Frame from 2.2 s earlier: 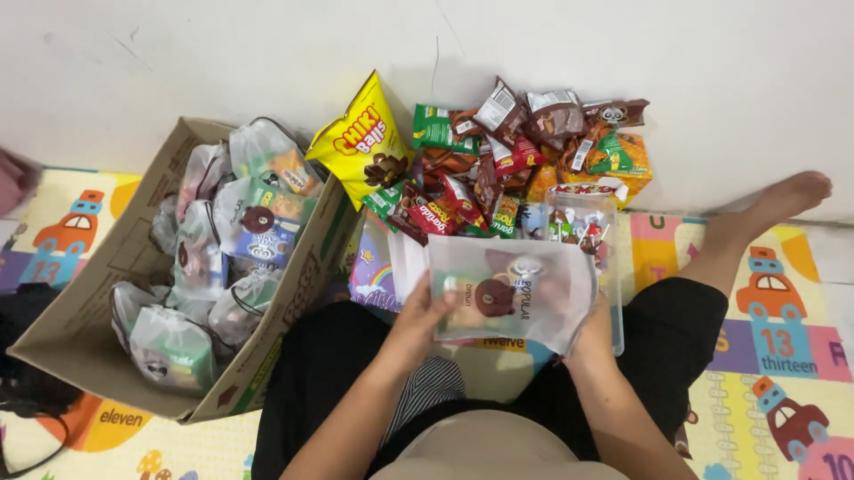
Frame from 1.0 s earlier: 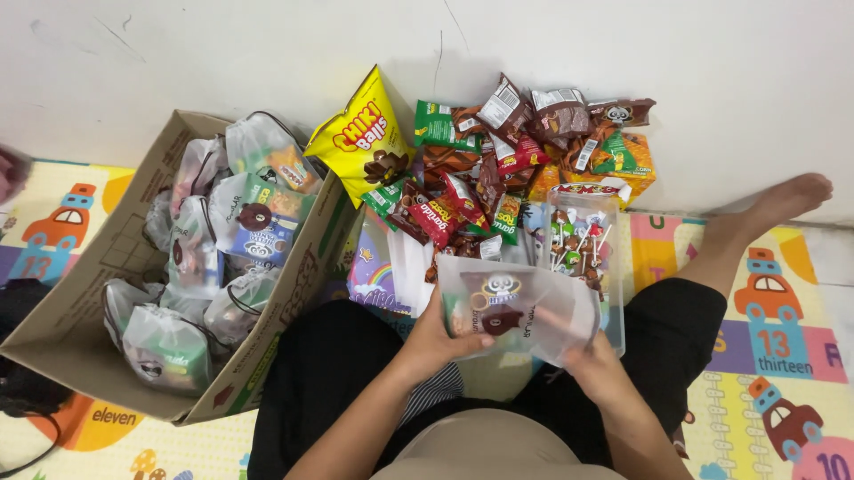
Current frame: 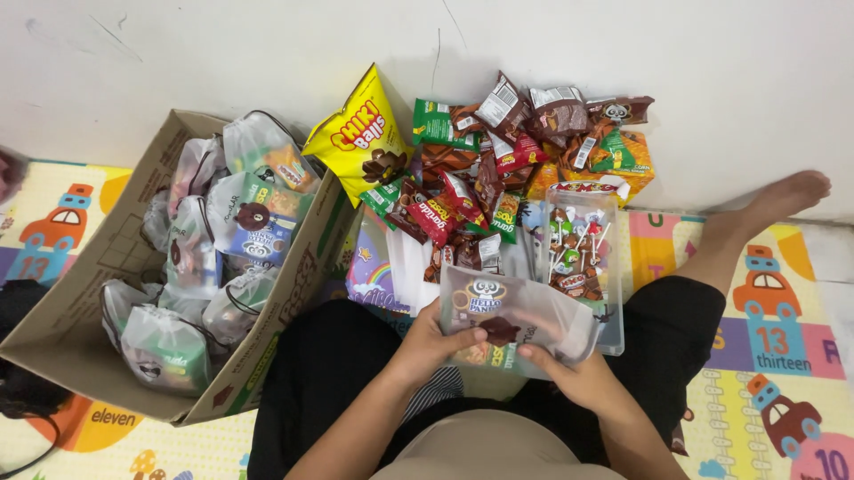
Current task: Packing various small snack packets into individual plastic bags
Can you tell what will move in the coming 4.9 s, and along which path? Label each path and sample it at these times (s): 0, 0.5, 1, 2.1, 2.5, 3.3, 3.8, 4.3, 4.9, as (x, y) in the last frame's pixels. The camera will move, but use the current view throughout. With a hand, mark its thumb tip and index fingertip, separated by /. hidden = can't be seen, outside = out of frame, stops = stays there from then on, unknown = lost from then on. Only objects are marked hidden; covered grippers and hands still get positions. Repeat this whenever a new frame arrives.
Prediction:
frosted drawstring bag with bear print: (515, 320) (509, 318) (512, 325) (488, 308) (517, 300) (498, 303) (443, 292) (397, 277) (432, 283)
small brown snack packet: (575, 284) (575, 284) (575, 284) (575, 284) (575, 284) (575, 284) (575, 284) (570, 287) (603, 286)
left hand: (485, 335)/(483, 306) (486, 338)/(485, 312) (490, 344)/(490, 317) (492, 330)/(488, 322) (446, 326)/(415, 274) (473, 335)/(470, 309) (417, 320)/(417, 289) (358, 297)/(371, 268) (396, 300)/(399, 274)
right hand: (521, 346)/(508, 314) (527, 342)/(528, 311) (528, 346)/(522, 331) (552, 334)/(546, 292) (538, 318)/(565, 284) (575, 317)/(566, 313) (590, 281)/(583, 272) (585, 294)/(572, 271) (588, 301)/(607, 255)

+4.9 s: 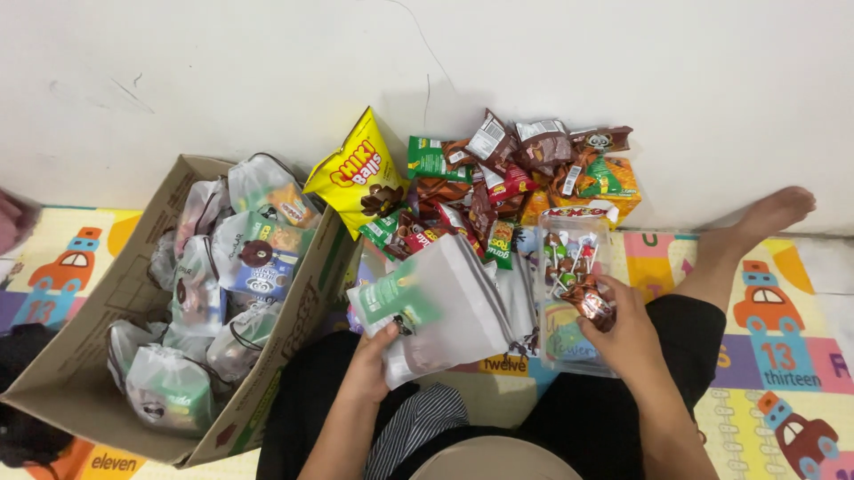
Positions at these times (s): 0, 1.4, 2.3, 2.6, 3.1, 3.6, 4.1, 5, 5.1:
frosted drawstring bag with bear print: (430, 309) (467, 331) (482, 340) (477, 335) (483, 339) (490, 342) (490, 335) (494, 341) (495, 347)
small brown snack packet: (591, 305) (577, 316) (513, 360) (495, 354) (495, 357) (496, 354) (494, 335) (485, 360) (485, 365)
left hand: (395, 327)/(398, 302) (442, 344)/(441, 320) (458, 348)/(457, 327) (458, 343)/(455, 327) (466, 352)/(466, 330) (470, 358)/(469, 342) (471, 356)/(468, 322) (474, 366)/(460, 329) (478, 376)/(472, 330)
right hand: (583, 321)/(598, 275) (564, 324)/(568, 303) (539, 349)/(539, 339) (541, 344)/(518, 332) (524, 353)/(519, 336) (524, 359)/(521, 348) (529, 353)/(524, 327) (525, 372)/(508, 363) (523, 377)/(501, 365)

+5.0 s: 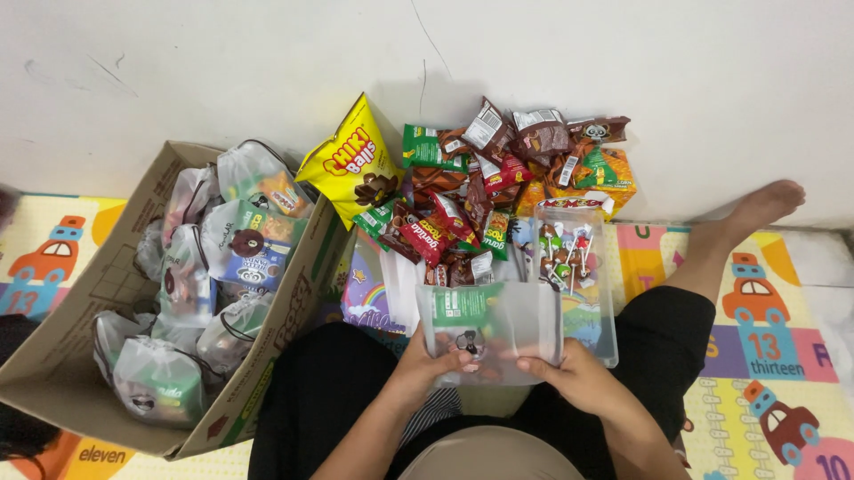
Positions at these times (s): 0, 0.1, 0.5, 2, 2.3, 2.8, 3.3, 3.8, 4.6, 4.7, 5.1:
frosted drawstring bag with bear print: (488, 333) (490, 339) (481, 334) (429, 312) (433, 310) (449, 317) (472, 329) (482, 308) (513, 336) (513, 334) (510, 343)
wrapped lollipop: hidden hidden hidden (551, 277) (559, 285) (568, 292) hidden hidden hidden hidden hidden
left hand: (468, 357)/(454, 321) (472, 367)/(467, 322) (464, 365)/(463, 326) (409, 338)/(405, 309) (411, 337)/(409, 310) (421, 341)/(427, 329) (451, 360)/(454, 329) (447, 353)/(463, 314) (488, 366)/(479, 332) (486, 365)/(476, 329) (485, 374)/(480, 340)
right hand: (519, 364)/(502, 355) (518, 368)/(495, 357) (516, 371)/(503, 358) (556, 285)/(558, 277) (567, 290)/(567, 283) (586, 314)/(587, 304) (536, 348)/(529, 339) (518, 361)/(522, 313) (544, 321)/(537, 319) (534, 329)/(531, 321) (554, 323)/(556, 324)

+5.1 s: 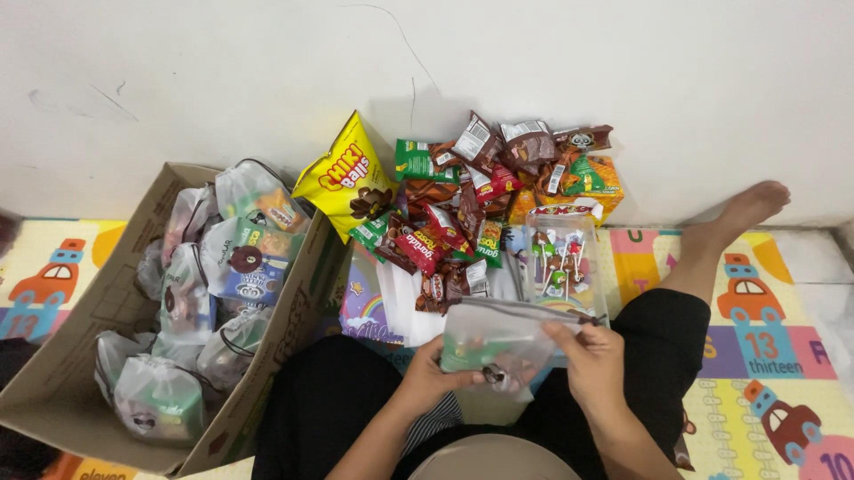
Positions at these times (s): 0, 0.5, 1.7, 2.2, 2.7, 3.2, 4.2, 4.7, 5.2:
frosted drawstring bag with bear print: (504, 347) (498, 362) (492, 353) (465, 367) (438, 354) (67, 335) (108, 386) stops
left hand: (481, 378)/(475, 345) (469, 355)/(473, 354) (416, 343)/(425, 338) (441, 368)/(416, 307) (407, 364)/(407, 353) (76, 336)/(78, 346) (424, 379)/(401, 337) (428, 393)/(407, 351) (438, 397)/(418, 354)
right hand: (546, 325)/(549, 326) (535, 344)/(534, 336) (585, 321)/(591, 343) (491, 374)/(490, 360) (519, 357)/(513, 335) (572, 331)/(564, 327) (603, 250)/(605, 247) (744, 198)/(743, 180) (738, 231)/(734, 209)

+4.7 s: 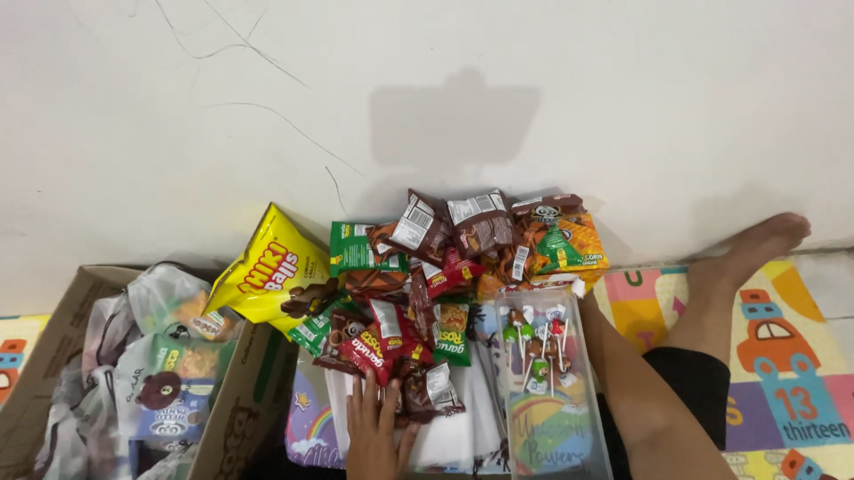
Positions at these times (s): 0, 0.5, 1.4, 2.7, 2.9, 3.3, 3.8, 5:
bunch of small yellow-orange snack packets: hidden (613, 303) (517, 367) stops
frosted drawstring bag with bear print: (451, 437) (451, 437) (422, 410) outside (421, 458) (499, 471) (464, 459) (460, 435)
left hand: (418, 420)/(396, 377) (428, 425)/(406, 382) (433, 403)/(432, 400) (406, 410)/(407, 409) (390, 395)/(388, 392) (460, 432)/(450, 423) (437, 424)/(429, 427) (437, 436)/(460, 411)
right hand: (735, 218)/(734, 197) (730, 251)/(726, 227) (524, 374)/(533, 340) (453, 444)/(443, 427) (460, 433)/(463, 435) (449, 460)/(472, 459) (469, 424)/(476, 432) (517, 409)/(490, 399)

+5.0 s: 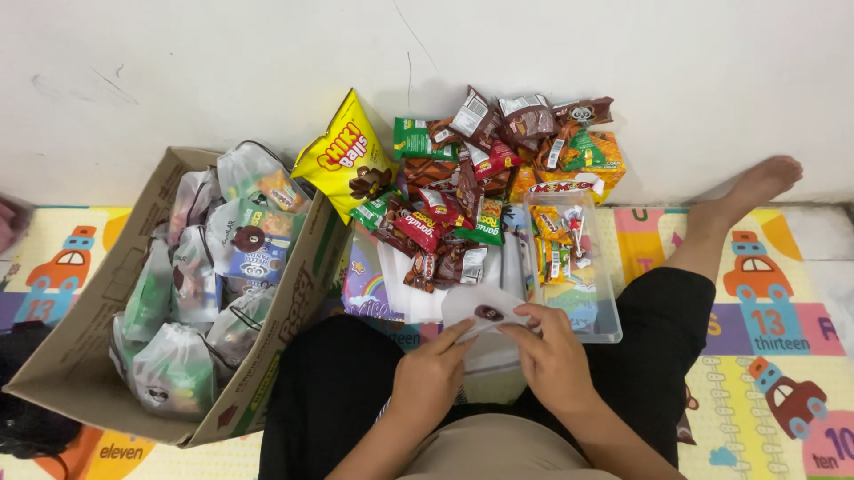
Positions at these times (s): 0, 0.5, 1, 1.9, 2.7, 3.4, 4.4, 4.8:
frosted drawstring bag with bear print: (486, 325) (445, 333) (417, 312) (436, 320) (432, 310) (465, 274) (437, 346) (476, 304)
green Garuda Rosta snack packet: (486, 221) (486, 221) (481, 222) (512, 217) (488, 321) (516, 309) (436, 342) (472, 306)
left hand: (455, 362)/(477, 338) (406, 359)/(426, 327) (381, 347)/(391, 313) (403, 344)/(417, 315) (482, 343)/(483, 329) (457, 329)/(466, 291) (513, 389)/(556, 366) (419, 314)/(381, 270)
right hand: (531, 337)/(506, 328) (513, 306)/(510, 289) (480, 244)/(494, 200) (518, 233)/(511, 197) (522, 335)/(512, 288) (530, 330)/(534, 303) (485, 326)/(491, 321) (505, 315)/(507, 287)

